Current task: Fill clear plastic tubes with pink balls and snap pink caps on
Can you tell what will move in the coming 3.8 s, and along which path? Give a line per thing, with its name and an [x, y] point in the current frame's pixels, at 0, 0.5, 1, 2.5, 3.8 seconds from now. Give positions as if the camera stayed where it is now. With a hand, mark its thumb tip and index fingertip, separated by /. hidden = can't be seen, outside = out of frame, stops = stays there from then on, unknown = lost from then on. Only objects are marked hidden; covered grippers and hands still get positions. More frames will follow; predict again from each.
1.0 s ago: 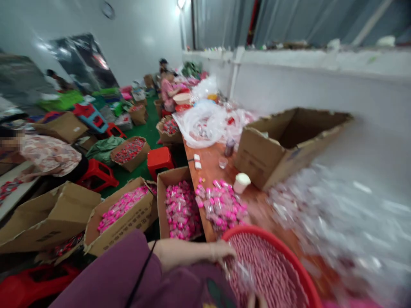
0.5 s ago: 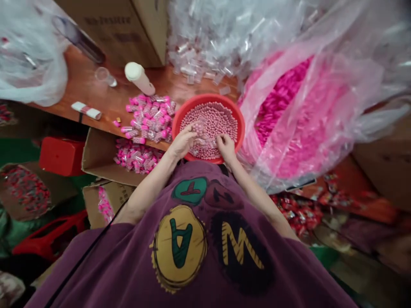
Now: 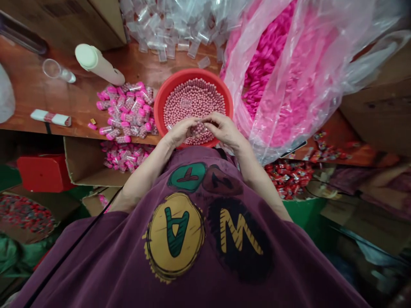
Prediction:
clear plastic tube: [198, 129] [202, 127] [192, 134] [211, 117] [196, 122]
pink cap: hidden hidden hidden [218, 114] [199, 117]
pink cap: hidden hidden hidden [220, 128] [213, 122]
left hand: [199, 124]/[203, 123] [198, 120]/[197, 124] [197, 130]/[193, 132] [211, 118]/[218, 109] [200, 117]/[200, 116]
right hand: [203, 124]/[198, 123] [206, 130]/[204, 124] [252, 104]/[247, 101] [221, 105]/[218, 100] [208, 123]/[209, 106]

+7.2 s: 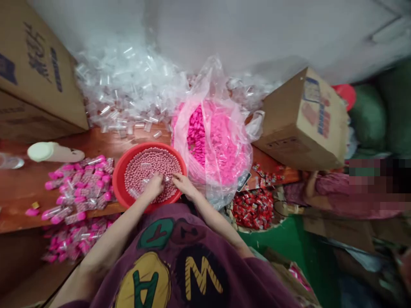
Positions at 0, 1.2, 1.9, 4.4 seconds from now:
clear plastic tube: [166, 179] [162, 173] [155, 173] [137, 194]
right hand: [172, 178]/[167, 175] [191, 155]/[196, 141] [169, 173]/[167, 170] [197, 152]/[197, 150]

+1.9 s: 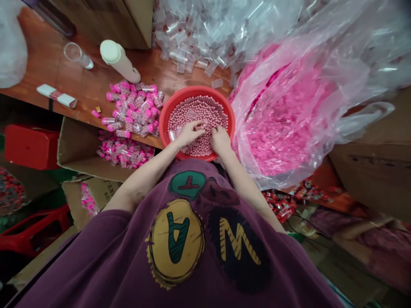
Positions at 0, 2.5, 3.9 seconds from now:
clear plastic tube: [201, 128] [180, 139] [200, 125]
left hand: [203, 131]/[206, 124] [180, 132]/[181, 134] [202, 131]/[205, 120]
right hand: [213, 134]/[211, 131] [254, 127]/[253, 124] [263, 108]/[253, 113]

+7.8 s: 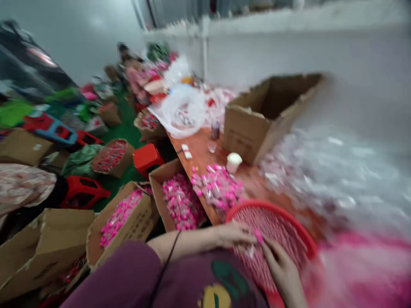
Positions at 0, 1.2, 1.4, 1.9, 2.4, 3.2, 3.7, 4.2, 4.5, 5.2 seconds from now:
clear plastic tube: hidden [260, 254] [258, 255] [255, 255] [246, 250] hidden hidden hidden hidden hidden
pink cap: [259, 236] [265, 253] [262, 253] [262, 251] [249, 247] hidden hidden hidden hidden hidden
pink cap: hidden [280, 273] [275, 266] hidden hidden hidden hidden hidden hidden hidden
clear plastic tube: [259, 225] [259, 225] [259, 225] [259, 225] [259, 225] [259, 226] [258, 233] [254, 241] [246, 232] [259, 226]
right hand: [262, 241]/[257, 236] [272, 262]/[280, 255] [267, 258]/[276, 252] [245, 253]/[263, 242] [237, 254]/[248, 240] [257, 229]/[260, 221] [256, 233]/[258, 230] [254, 249]/[251, 236] [281, 251]/[275, 246] [257, 231]/[261, 223]

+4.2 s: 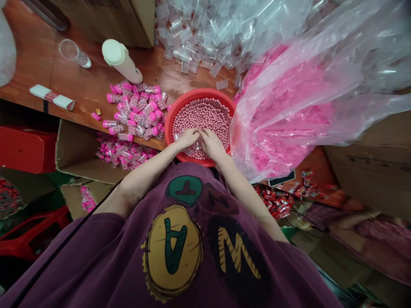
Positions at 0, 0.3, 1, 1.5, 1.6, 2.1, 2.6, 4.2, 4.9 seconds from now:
clear plastic tube: [198, 134] [189, 133] [195, 122] [200, 138] [199, 137] [200, 139] [200, 134] [203, 139] [201, 141]
left hand: [198, 135]/[203, 135] [187, 133]/[190, 130] [196, 121]/[199, 117] [199, 129]/[208, 125] [201, 125]/[206, 128] [201, 131]/[197, 137] [202, 119]/[210, 130] [203, 148]/[209, 128] [208, 138]/[204, 134]
right hand: [201, 140]/[196, 131] [218, 124]/[214, 122] [196, 126]/[196, 116] [204, 134]/[200, 129] [203, 136]/[203, 132] [199, 141]/[203, 139] [206, 130]/[203, 127] [212, 139]/[211, 137] unknown

